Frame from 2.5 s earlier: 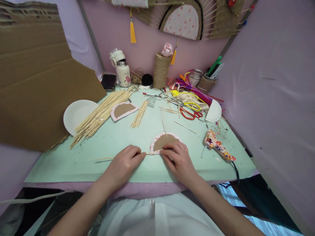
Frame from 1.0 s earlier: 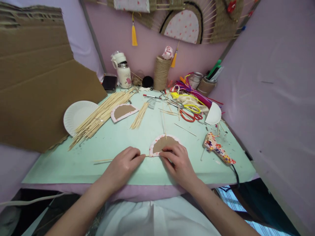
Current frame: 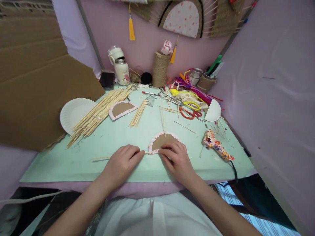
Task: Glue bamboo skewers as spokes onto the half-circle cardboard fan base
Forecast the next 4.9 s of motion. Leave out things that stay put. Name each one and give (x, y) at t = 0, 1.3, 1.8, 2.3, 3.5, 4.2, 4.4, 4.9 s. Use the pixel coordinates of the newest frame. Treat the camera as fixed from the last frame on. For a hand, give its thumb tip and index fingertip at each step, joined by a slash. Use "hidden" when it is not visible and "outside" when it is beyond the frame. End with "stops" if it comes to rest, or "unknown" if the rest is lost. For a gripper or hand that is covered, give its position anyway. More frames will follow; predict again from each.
floral hot glue gun: (216, 145) (216, 145) (216, 145) (216, 145) (233, 143) (208, 157) (207, 155) (203, 155)
long bamboo skewer: hidden hidden hidden (117, 103) (178, 177) (182, 173) stops
right hand: (163, 153)/(158, 152) (168, 152)/(164, 151) (168, 152)/(164, 151) (182, 152)/(177, 149) (227, 149)/(224, 153) (207, 161)/(213, 175) (205, 159)/(211, 173) (202, 160)/(207, 172)

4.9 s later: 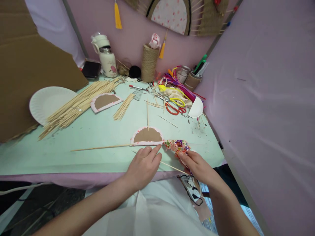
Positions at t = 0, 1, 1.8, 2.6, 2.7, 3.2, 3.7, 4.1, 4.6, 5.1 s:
floral hot glue gun: (179, 147) (181, 148) (183, 148) (209, 138) (212, 140) stops
long bamboo skewer: (161, 163) (161, 163) (161, 163) (163, 162) (164, 161) (168, 156) (185, 147) stops
left hand: (155, 158)/(158, 158) (156, 159)/(157, 158) (157, 158)/(157, 159) (155, 159)/(164, 150) (156, 158)/(165, 150) (158, 157)/(164, 149) (118, 147)/(121, 147) stops
right hand: (177, 151)/(183, 163) (179, 152)/(183, 164) (181, 151)/(184, 163) (210, 142)/(215, 135) (207, 146)/(208, 135) (179, 156)/(173, 155) (186, 146)/(180, 144) (188, 145)/(179, 143) (194, 146)/(185, 145) (193, 146)/(183, 144)

